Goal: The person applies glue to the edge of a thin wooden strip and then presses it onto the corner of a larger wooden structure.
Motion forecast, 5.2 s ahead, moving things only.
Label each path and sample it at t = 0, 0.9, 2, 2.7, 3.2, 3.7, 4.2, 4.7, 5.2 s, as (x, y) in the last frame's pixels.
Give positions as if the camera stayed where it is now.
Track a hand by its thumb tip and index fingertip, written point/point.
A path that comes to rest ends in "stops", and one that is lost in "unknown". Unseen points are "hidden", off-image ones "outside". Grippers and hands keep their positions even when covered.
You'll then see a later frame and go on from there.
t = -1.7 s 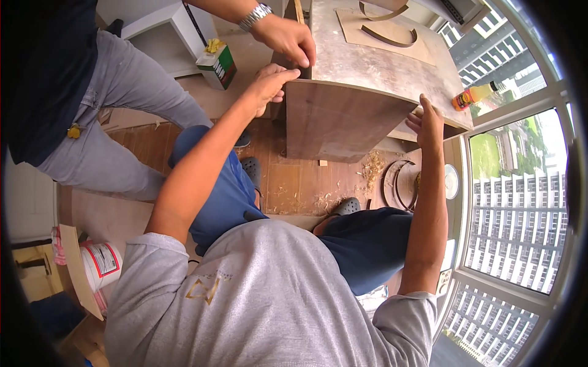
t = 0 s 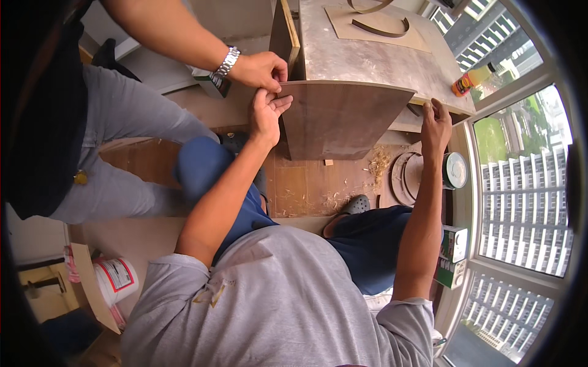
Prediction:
brown wooden door panel: (338, 117) (339, 118) (343, 116) (336, 115) (365, 112) (366, 113) (361, 115) (366, 112) (373, 124)
left hand: (269, 82)/(280, 79) (289, 89)/(288, 88) (288, 90)/(289, 88) (286, 92)/(285, 90) (353, 100)/(353, 90) (354, 92)/(353, 89) (351, 93)/(350, 88) (350, 89)/(349, 81) (376, 91)/(374, 87)
right hand: (427, 102)/(433, 97) (401, 104)/(408, 105) (402, 103)/(407, 107) (381, 91)/(379, 83) (382, 93)/(382, 88) (385, 92)/(385, 88) (380, 95)/(382, 92) (393, 90)/(394, 87) (391, 95)/(392, 90)

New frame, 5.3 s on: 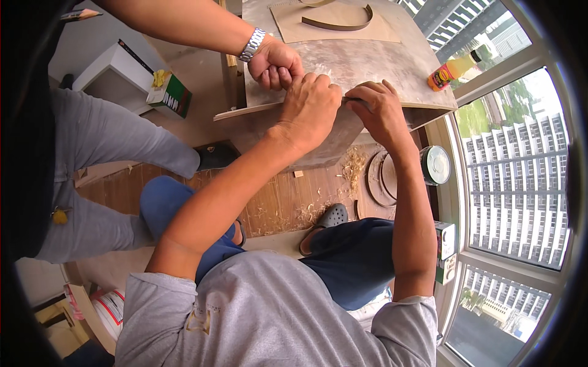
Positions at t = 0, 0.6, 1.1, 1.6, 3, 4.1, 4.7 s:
brown wooden door panel: (333, 140) (335, 139) (280, 125) (281, 127) (288, 135) (298, 135) (306, 130)
left hand: (332, 99)/(329, 96) (331, 101)/(328, 98) (348, 99)/(347, 96) (353, 99)/(354, 97) (357, 100)/(355, 94) (246, 139)/(230, 130) (254, 118)/(244, 115)
right hand: (350, 102)/(351, 95) (351, 102)/(352, 94) (370, 98)/(370, 93) (372, 99)/(372, 94) (374, 99)/(374, 94) (381, 92)/(380, 81) (382, 97)/(383, 89)

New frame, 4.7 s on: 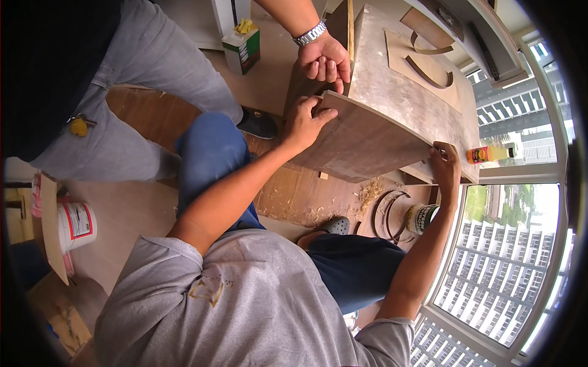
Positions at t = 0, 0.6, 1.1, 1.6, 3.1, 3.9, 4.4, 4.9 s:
left hand: (336, 110)/(325, 102) (339, 104)/(331, 94) (339, 103)/(333, 93) (333, 104)/(327, 91) (331, 101)/(328, 87) (326, 98)/(321, 79) (323, 103)/(318, 86) (324, 104)/(318, 90)

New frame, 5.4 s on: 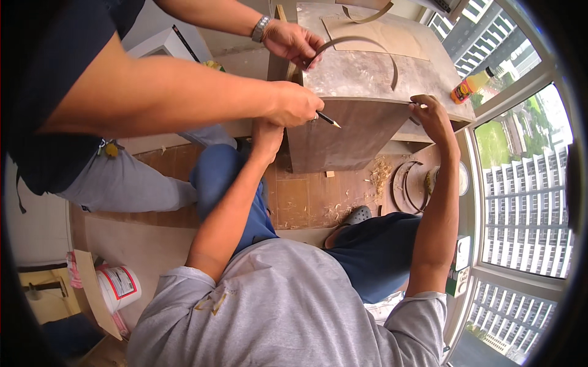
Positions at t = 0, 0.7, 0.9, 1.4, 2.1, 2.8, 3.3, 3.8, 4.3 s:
brown wooden door panel: (342, 135) (352, 136) (353, 139) (338, 147) (341, 156) (337, 157) (335, 154) (336, 154) (339, 153)
wide curved brown edging strip: (367, 40) (367, 40) (367, 40) (335, 130) (333, 138) (332, 136) (333, 137) stops
left hand: (289, 109)/(283, 102) (301, 148)/(302, 131) (302, 157)/(302, 138) (314, 165)/(302, 165) (315, 167)/(299, 165) (308, 176)/(299, 179) (307, 167)/(299, 165) (297, 180)/(293, 177) (305, 167)/(302, 160)
right hand: (413, 103)/(414, 97) (407, 100)/(405, 91) (393, 104)/(389, 103) (361, 127)/(362, 125) (361, 139)/(367, 138) (359, 149)/(355, 139) (361, 156)/(356, 145) (369, 144)/(365, 135) (376, 140)/(371, 133)

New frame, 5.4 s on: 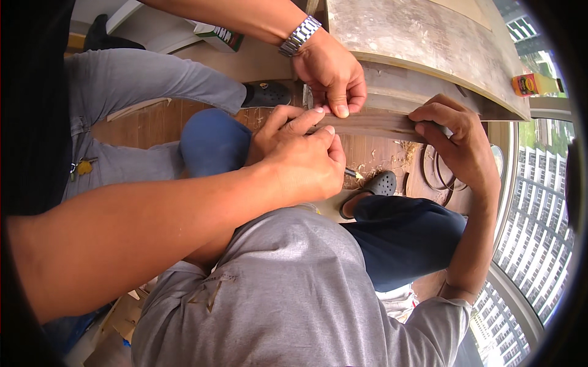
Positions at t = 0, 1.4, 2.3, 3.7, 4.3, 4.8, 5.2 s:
brown wooden door panel: (375, 132) (373, 105) (361, 115) (380, 101) (370, 107) (373, 101) (360, 90)
wide curved brown edging strip: (375, 122) (408, 3) (423, 15) stops
thin narrow wooden strip: hidden hidden (324, 48) (467, 68) (483, 14) hidden outside
left hand: (326, 141)/(317, 132) (327, 67)/(319, 48) (326, 59)/(316, 45) (339, 59)/(323, 47) (334, 65)/(299, 34) (318, 65)/(287, 35) (319, 59)/(290, 31)
right hand: (423, 125)/(418, 115) (438, 8)/(437, 8) (321, 53)/(321, 41) (508, 65)/(503, 71) unknown

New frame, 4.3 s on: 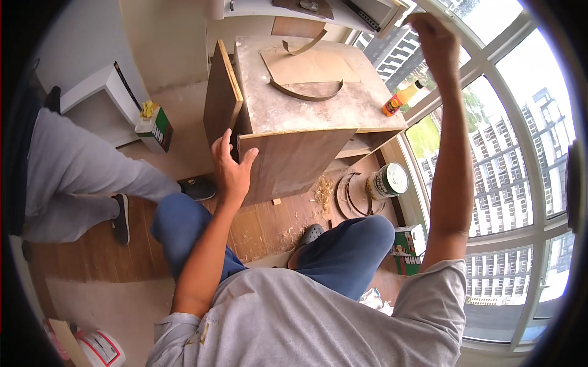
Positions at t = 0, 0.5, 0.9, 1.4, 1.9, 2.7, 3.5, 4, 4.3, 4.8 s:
brown wooden door panel: (287, 162) (288, 157) (279, 154) (286, 158) (290, 157) (290, 157) (290, 157) (303, 174) (312, 193) (314, 197)
yellow glue bottle with black cap: (401, 99) (401, 99) (401, 99) (401, 99) (401, 99) (398, 110) (404, 169) (396, 149) (381, 152) (380, 159)
thin narrow wooden strip: (348, 75) (350, 41) (336, 62) (323, 66) (328, 66) (328, 66) (328, 66) (328, 66) hidden hidden
left hand: (256, 147)/(230, 128) (246, 149)/(223, 129) (246, 145)/(224, 127) (255, 151)/(240, 134) (236, 149)/(216, 131) (363, 166)/(343, 116) (281, 153)/(243, 125) (273, 183)/(260, 173) (284, 205)/(275, 195) (284, 210)/(278, 198)
right hand: (417, 19)/(414, 16) (358, 39)/(355, 40) (324, 60)/(322, 60) (331, 72)/(334, 76) (328, 90)/(327, 84) (387, 117)/(392, 103) (414, 174)/(395, 159) (422, 144)/(414, 135) (398, 135)/(395, 129) (387, 142)/(394, 137)

